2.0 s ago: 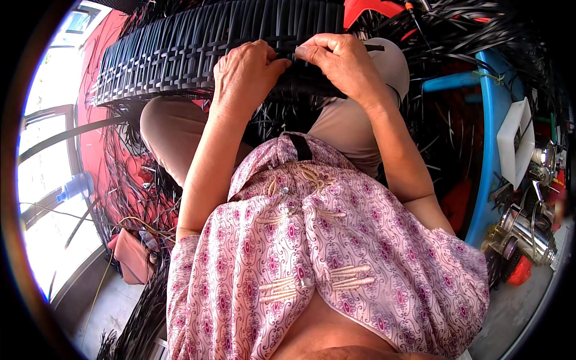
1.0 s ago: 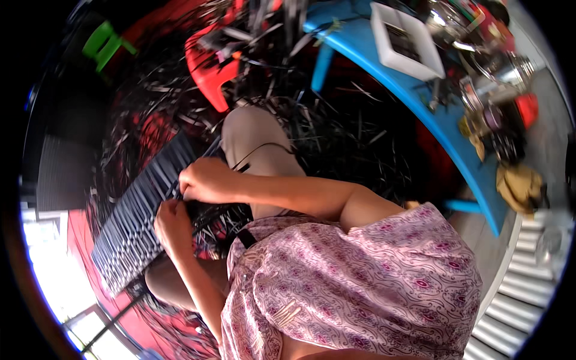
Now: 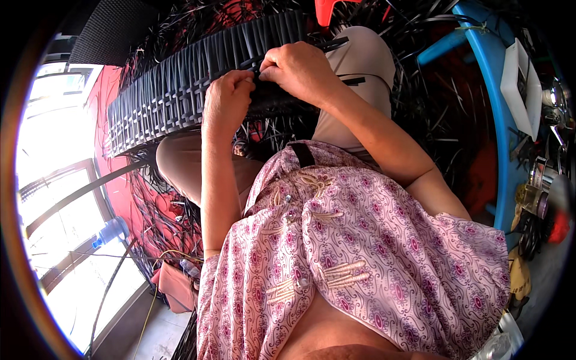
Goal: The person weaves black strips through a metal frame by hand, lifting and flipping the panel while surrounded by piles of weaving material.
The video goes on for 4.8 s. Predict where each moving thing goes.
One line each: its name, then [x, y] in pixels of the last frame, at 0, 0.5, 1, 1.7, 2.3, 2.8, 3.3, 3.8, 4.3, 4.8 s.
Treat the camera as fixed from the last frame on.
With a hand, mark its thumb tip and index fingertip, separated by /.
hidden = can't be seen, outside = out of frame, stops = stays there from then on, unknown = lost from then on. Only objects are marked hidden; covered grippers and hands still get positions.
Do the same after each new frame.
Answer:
black plastic weaving strip: [257, 77] [258, 78] [207, 86] [242, 72] [242, 80] [239, 79] [192, 94] [209, 81] [224, 79] [226, 82]
left hand: [250, 80]/[252, 77] [249, 83]/[249, 79] [173, 93]/[176, 96] [242, 84]/[229, 89] [234, 85]/[228, 88] [232, 83]/[227, 86] [159, 104]/[162, 105] [195, 93]/[194, 91] [219, 91]/[211, 92] [217, 90]/[212, 92]
right hand: [267, 75]/[270, 72] [263, 75]/[267, 69] [242, 75]/[237, 62] [246, 70]/[257, 70] [250, 76]/[260, 73] [246, 77]/[255, 73] [219, 74]/[218, 61] [206, 67]/[215, 73] [232, 74]/[243, 71] [235, 74]/[251, 73]

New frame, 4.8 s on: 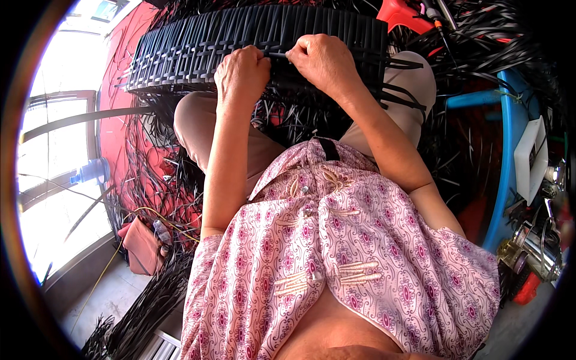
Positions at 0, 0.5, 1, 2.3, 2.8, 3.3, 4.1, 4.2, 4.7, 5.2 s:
black plastic weaving strip: [278, 55] [274, 56] [271, 56] [263, 50] [259, 56] [259, 58] [252, 58] [248, 57] [191, 52] [219, 39]
left hand: [266, 59]/[258, 60] [259, 56]/[257, 57] [260, 57]/[256, 57] [251, 59]/[242, 60] [245, 58]/[241, 60] [246, 61]/[241, 58] [243, 58]/[240, 59] [239, 57]/[236, 60] [142, 60]/[145, 60] [196, 50]/[196, 47]
right hand: [291, 50]/[306, 56] [285, 54]/[295, 57] [285, 57]/[293, 59] [271, 47]/[276, 49] [274, 54]/[283, 56] [271, 55]/[282, 58] [260, 57]/[273, 57] [256, 59]/[265, 54] [222, 30]/[221, 21] [230, 25]/[236, 30]

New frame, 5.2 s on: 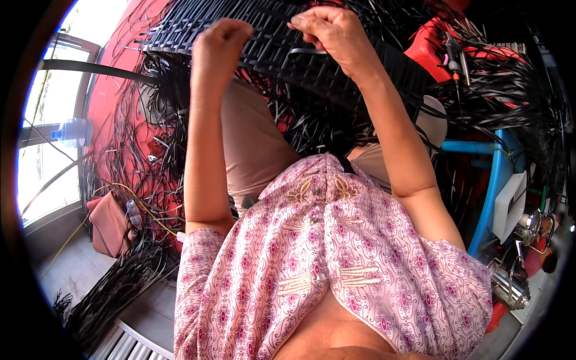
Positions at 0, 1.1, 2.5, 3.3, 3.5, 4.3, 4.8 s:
black plastic weaving strip: [275, 30] [290, 54] [226, 29] [271, 44] [275, 41] [276, 44] [275, 47]
left hand: [246, 31]/[245, 29] [275, 50]/[272, 50] [184, 20]/[187, 20] [262, 47]/[252, 47] [263, 47]/[253, 47] [263, 45]/[257, 45] [262, 44]/[258, 49]
right hand: [295, 21]/[294, 27] [304, 53]/[310, 59] [264, 29]/[262, 20] [280, 38]/[278, 47] [284, 38]/[283, 44] [287, 47]/[290, 44] [286, 50]/[290, 45]

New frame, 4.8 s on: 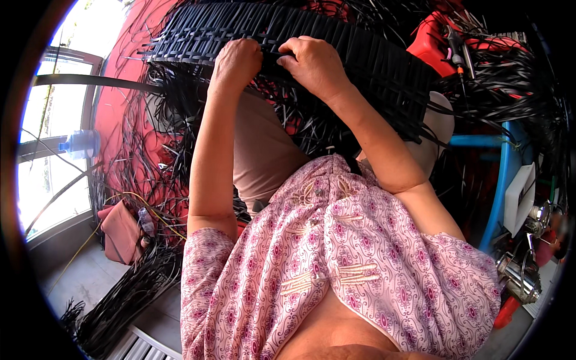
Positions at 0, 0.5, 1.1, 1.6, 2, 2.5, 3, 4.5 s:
black plastic weaving strip: [271, 54] [269, 50] [269, 50] [230, 38] [211, 13] [252, 35] [250, 44] [224, 30]
left hand: [259, 51]/[255, 56] [255, 49]/[257, 49] [260, 48]/[258, 50] [202, 28]/[203, 30] [186, 5]/[192, 5] [243, 46]/[239, 34] [234, 44]/[238, 37] [212, 36]/[208, 31]
right hand: [281, 57]/[285, 50] [277, 55]/[283, 51] [276, 55]/[280, 49] [260, 42]/[256, 27] [220, 13]/[222, 17] [261, 35]/[261, 32] [263, 39]/[264, 40] [229, 23]/[231, 26]

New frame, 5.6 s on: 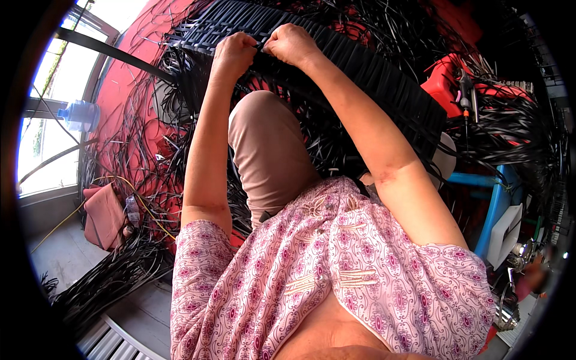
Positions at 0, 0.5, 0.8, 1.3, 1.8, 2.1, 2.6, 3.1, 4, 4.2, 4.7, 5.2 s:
black plastic weaving strip: [260, 47] [256, 45] [244, 33] [258, 43] [252, 42] [252, 44] [258, 44] [248, 41] [224, 28] [216, 11] [243, 24] [250, 36]
left hand: [252, 49]/[252, 43] [250, 47]/[249, 37] [233, 29]/[231, 23] [245, 46]/[252, 41] [236, 43]/[240, 38] [236, 44]/[239, 39] [244, 45]/[248, 39] [234, 39]/[235, 37] [172, 20]/[173, 20] outside [224, 28]/[224, 27] [237, 44]/[231, 42]
right hand: [265, 49]/[269, 47] [261, 47]/[265, 45] [256, 39]/[262, 38] [267, 45]/[264, 40] [266, 47]/[265, 40] [262, 46]/[264, 42] [264, 47]/[266, 42] [259, 39]/[268, 35] [272, 26]/[274, 18] [236, 5]/[236, 3] [255, 20]/[256, 27] [259, 30]/[262, 38]

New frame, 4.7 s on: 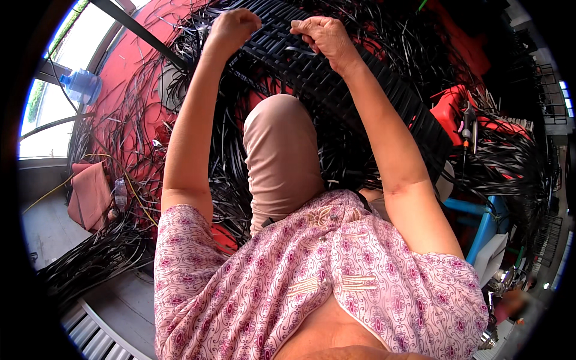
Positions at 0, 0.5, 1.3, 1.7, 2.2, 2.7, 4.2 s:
black plastic weaving strip: [277, 25] [279, 38] [272, 39] [266, 36] [240, 27] [246, 8] [252, 31]
left hand: [256, 24]/[256, 24] [265, 43]/[258, 40] [263, 37]/[260, 39] [260, 27]/[255, 35] [216, 1]/[216, 9] outside [244, 23]/[240, 26]
right hand: [293, 24]/[291, 31] [291, 35]/[292, 42] [285, 39]/[290, 36] [274, 38]/[280, 31] [269, 38]/[266, 26] [254, 4]/[252, 10] [255, 37]/[263, 29]

